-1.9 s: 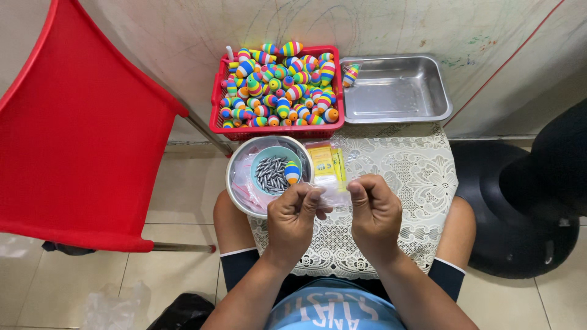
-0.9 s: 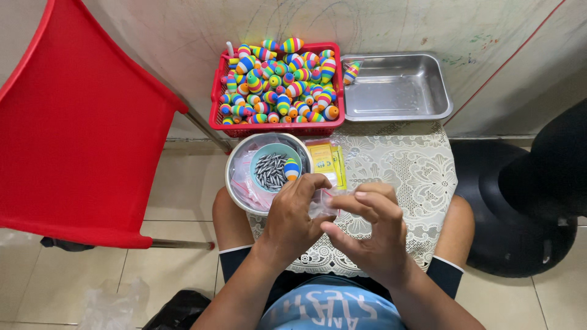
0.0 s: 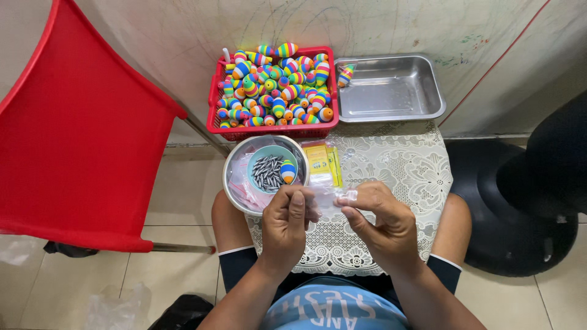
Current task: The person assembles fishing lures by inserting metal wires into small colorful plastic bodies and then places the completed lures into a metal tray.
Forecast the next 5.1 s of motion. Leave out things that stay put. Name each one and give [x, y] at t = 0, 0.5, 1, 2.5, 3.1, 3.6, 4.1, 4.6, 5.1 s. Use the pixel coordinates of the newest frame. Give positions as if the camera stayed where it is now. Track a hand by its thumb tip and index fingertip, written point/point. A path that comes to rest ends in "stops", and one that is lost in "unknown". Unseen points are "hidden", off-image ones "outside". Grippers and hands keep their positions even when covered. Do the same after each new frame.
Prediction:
small clear zip bag: [325, 198] [324, 197] [320, 198] [322, 180] [318, 196] [330, 189] [326, 191] [267, 202] [251, 200]
left hand: [299, 196]/[313, 200] [297, 196]/[305, 195] [294, 198]/[303, 198] [295, 200]/[277, 178] [331, 204]/[323, 179] [272, 148]/[263, 130] [336, 196]/[334, 167] [282, 202]/[273, 181] [268, 203]/[251, 177]
right hand: [344, 214]/[340, 201] [341, 214]/[335, 205] [340, 213]/[334, 204] [349, 192]/[347, 181] [319, 213]/[315, 205] [360, 186]/[353, 185] [334, 201]/[327, 190] [322, 185]/[317, 177] [279, 169]/[289, 169]

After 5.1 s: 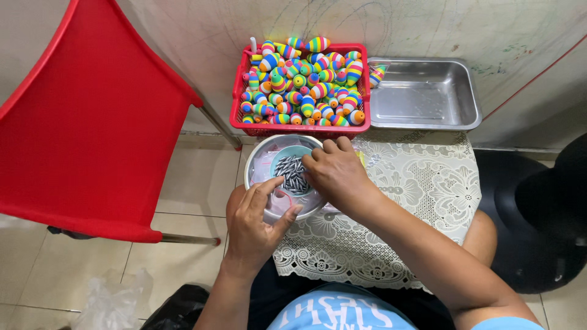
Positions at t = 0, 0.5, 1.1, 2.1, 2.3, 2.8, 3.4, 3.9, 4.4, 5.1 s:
small clear zip bag: [280, 204] [278, 202] [281, 201] [330, 191] [334, 192] [340, 198] [342, 204] [347, 202] [351, 196] [336, 199]
striped lure body with wide blue band: hidden hidden hidden [382, 174] [392, 178] [378, 192] [364, 198] [361, 199] [352, 204] [336, 204]
left hand: [299, 208]/[281, 179] [297, 207]/[278, 178] [299, 205]/[282, 176] [357, 200]/[337, 163] [358, 200]/[340, 163] [365, 205]/[351, 168] [366, 207]/[359, 172] [367, 206]/[365, 172] [365, 203]/[364, 165] [353, 208]/[338, 177]
right hand: [304, 169]/[315, 170] [304, 169]/[302, 167] [305, 180]/[302, 171] [386, 182]/[399, 163] [392, 188]/[397, 161] [385, 200]/[383, 176] [371, 203]/[377, 187] [364, 201]/[367, 188] [356, 202]/[357, 202] [358, 217]/[358, 211]

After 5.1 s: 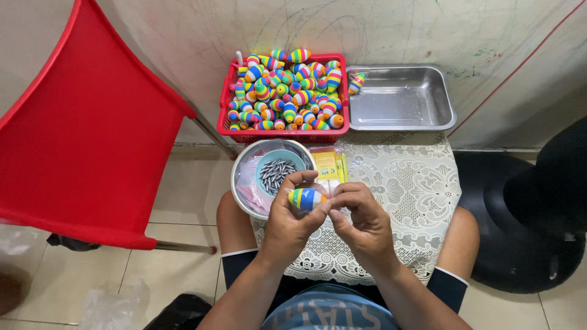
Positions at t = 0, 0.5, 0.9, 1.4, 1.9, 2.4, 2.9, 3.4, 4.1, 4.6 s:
small clear zip bag: [312, 197] [313, 200] [321, 198] [322, 201] [317, 204] [317, 206] [316, 213] [323, 204] [321, 204] [327, 205]
striped lure body with wide blue band: [307, 199] [308, 203] [317, 201] [316, 208] [311, 206] [313, 210] [313, 216] [318, 207] [315, 210] [326, 209]
left hand: [328, 205]/[315, 176] [327, 211]/[316, 180] [329, 208]/[325, 190] [329, 204]/[327, 185] [332, 199]/[336, 196] [336, 199]/[335, 198] [335, 212]/[332, 210] [314, 195]/[315, 197] [329, 207]/[324, 199] [314, 197]/[314, 204]
right hand: [331, 213]/[331, 206] [334, 213]/[332, 209] [338, 213]/[338, 203] [340, 213]/[338, 210] [336, 207]/[338, 199] [336, 205]/[335, 204] [335, 213]/[335, 215] [337, 213]/[338, 209] [339, 206]/[337, 203] [344, 196]/[340, 199]

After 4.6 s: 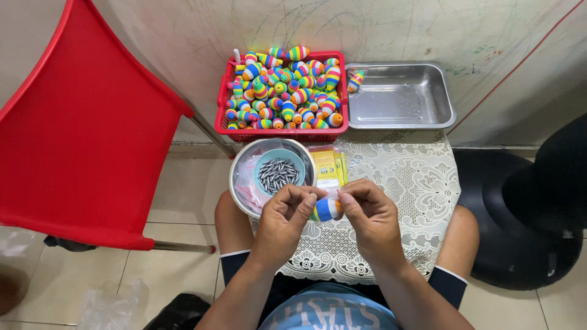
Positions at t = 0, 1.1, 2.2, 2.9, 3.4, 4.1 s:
small clear zip bag: [327, 204] [310, 208] [314, 207] [324, 198] [324, 200] [331, 200]
striped lure body with wide blue band: [326, 209] [308, 211] [311, 210] [307, 203] [306, 203] [321, 204]
left hand: [313, 197]/[313, 204] [334, 203]/[331, 203] [335, 203]/[334, 200] [321, 193]/[324, 193] [320, 190]/[322, 192] [333, 215]/[339, 207]
right hand: [343, 196]/[339, 198] [333, 205]/[334, 208] [336, 204]/[336, 208] [332, 206]/[332, 209] [332, 210]/[334, 213] [355, 191]/[333, 185]

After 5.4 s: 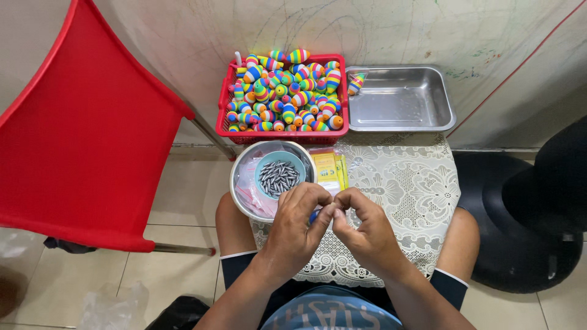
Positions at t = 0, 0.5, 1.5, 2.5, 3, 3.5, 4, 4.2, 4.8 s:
small clear zip bag: [317, 214] [322, 205] [321, 235] [379, 85] [372, 83] [370, 85] [364, 86] stops
striped lure body with wide blue band: [315, 217] [316, 207] [320, 238] [377, 87] [371, 85] [368, 87] [363, 88] stops
left hand: [334, 208]/[332, 206] [316, 199]/[315, 202] [330, 206]/[338, 220] [292, 216]/[306, 212] stops
right hand: [336, 214]/[332, 215] [333, 215]/[337, 219] [335, 232]/[327, 223] [389, 77]/[388, 79] [382, 75]/[382, 77] [377, 79]/[382, 73] [354, 95]/[368, 88] stops

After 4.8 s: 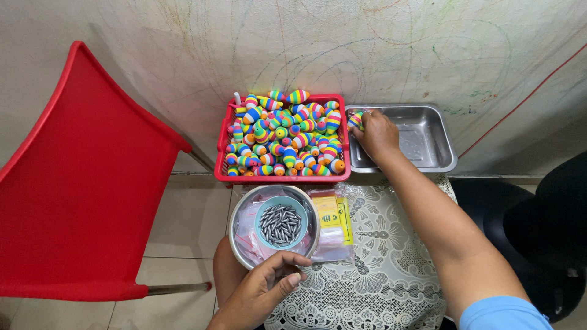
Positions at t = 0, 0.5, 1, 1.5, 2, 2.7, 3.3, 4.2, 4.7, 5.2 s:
left hand: [298, 276]/[310, 263] [294, 271]/[305, 257] [302, 252]/[310, 238] [297, 254]/[306, 242] [294, 256]/[303, 244] [294, 263]/[303, 247] [292, 262]/[298, 247] [293, 262]/[300, 247] [288, 207]/[288, 198] [262, 93]/[266, 94]
right hand: [352, 129]/[365, 126] [354, 122]/[368, 120] [360, 128]/[377, 123] [353, 130]/[369, 118] [355, 128]/[366, 123] [352, 126]/[368, 125] [350, 128]/[360, 124] [349, 126]/[360, 124] [359, 122]/[370, 121] [397, 251]/[401, 249]

